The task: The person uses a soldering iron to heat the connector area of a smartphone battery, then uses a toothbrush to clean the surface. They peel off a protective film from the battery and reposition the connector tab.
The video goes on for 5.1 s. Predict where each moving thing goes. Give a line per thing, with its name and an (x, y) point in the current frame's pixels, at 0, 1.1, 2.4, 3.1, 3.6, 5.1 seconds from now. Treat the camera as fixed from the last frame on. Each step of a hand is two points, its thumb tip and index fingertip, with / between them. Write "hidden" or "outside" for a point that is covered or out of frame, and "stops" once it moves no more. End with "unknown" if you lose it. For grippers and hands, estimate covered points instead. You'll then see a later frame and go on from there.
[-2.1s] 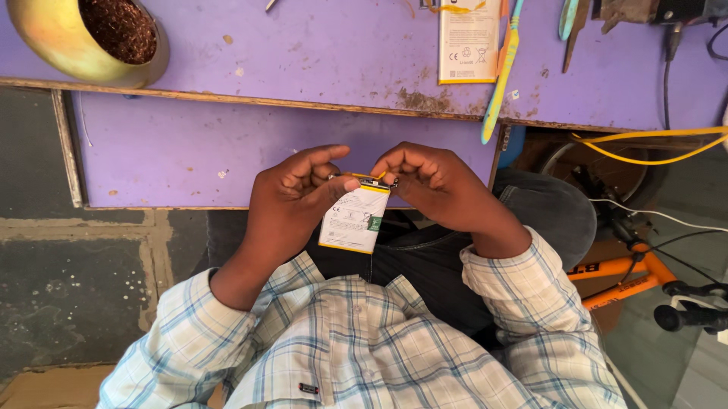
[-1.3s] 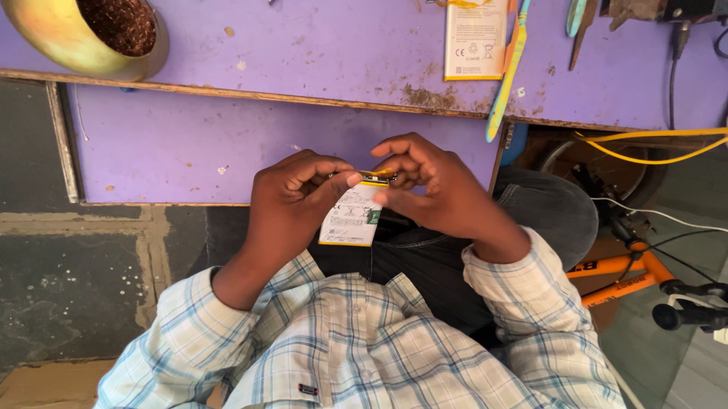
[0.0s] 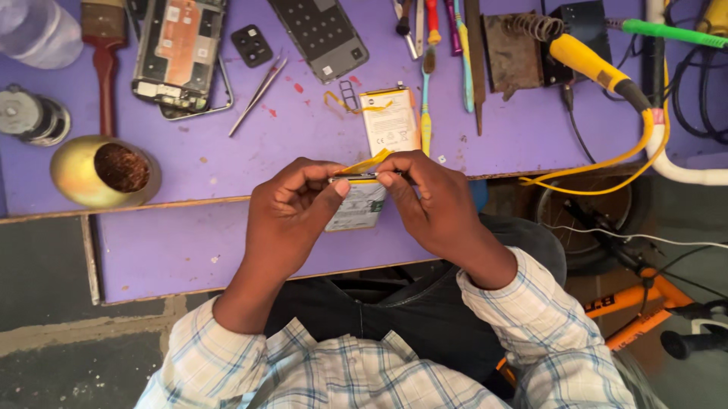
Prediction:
white phone battery with green sticker: (356, 203) (354, 209) (358, 217) (360, 212) (360, 213) (332, 222)
yellow tape strip: (365, 164) (358, 172) (366, 178) (367, 167) (367, 175) (333, 196)
left hand: (344, 188)/(346, 174) (328, 173)/(337, 174) (344, 187)/(352, 182) (339, 186)/(350, 173) (342, 188)/(350, 177) (309, 205)/(294, 189)
right hand: (385, 177)/(387, 169) (373, 188)/(381, 181) (379, 184)/(381, 182) (385, 176)/(388, 176) (382, 178)/(384, 176) (353, 210)/(343, 178)

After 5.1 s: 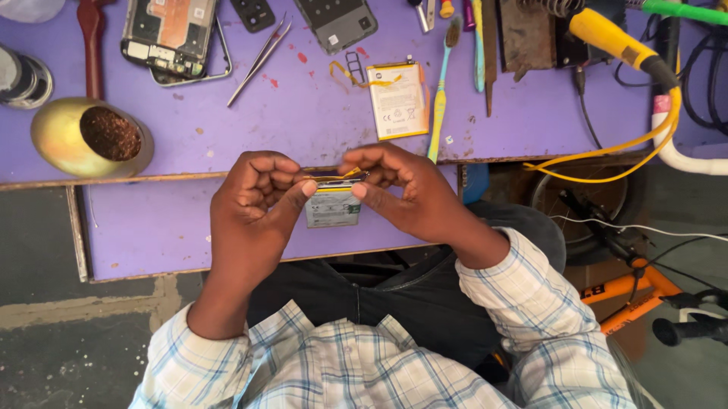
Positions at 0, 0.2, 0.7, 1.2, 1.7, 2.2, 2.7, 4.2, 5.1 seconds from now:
white phone battery with green sticker: (333, 204) (330, 205) (329, 216) (330, 220) (337, 226) (332, 230) (339, 232) (321, 220) (343, 221)
yellow tape strip: (336, 176) (331, 181) (330, 182) (332, 183) (338, 181) (331, 190) (328, 195) (330, 192) (338, 198)
left hand: (310, 186)/(294, 167) (311, 190)/(294, 173) (308, 189)/(283, 177) (313, 192)/(284, 181) (315, 192)/(302, 175) (311, 195)/(307, 181) (320, 205)/(318, 183) (300, 192)/(277, 196) (334, 212)/(334, 197)
right hand: (356, 192)/(346, 158) (356, 189)/(352, 176) (355, 191)/(352, 190) (348, 193)/(347, 189) (355, 188)/(351, 184) (351, 211)/(342, 190) (353, 204)/(348, 191) (366, 192)/(365, 176) (359, 199)/(360, 196)

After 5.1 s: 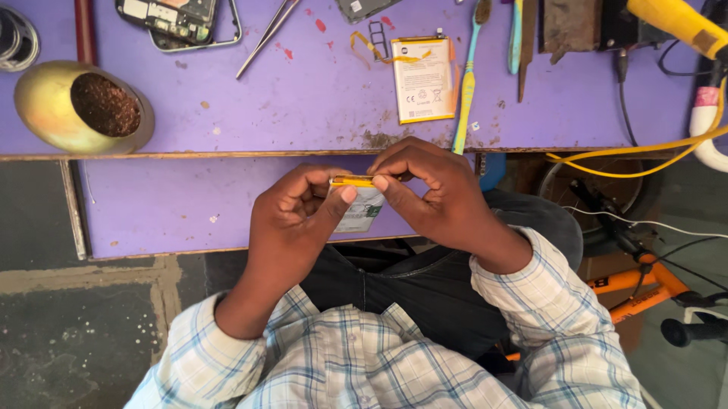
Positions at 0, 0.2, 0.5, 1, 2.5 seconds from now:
white phone battery with green sticker: (358, 206) (351, 209) (343, 212) stops
left hand: (349, 196)/(350, 179) (343, 188)/(343, 176) (331, 181)/(333, 175) (324, 180)/(320, 186) (343, 190)/(335, 190)
right hand: (378, 184)/(378, 179) (374, 190)/(371, 178) (375, 195)/(361, 176) (367, 189)/(355, 185) (383, 80)/(407, 26)

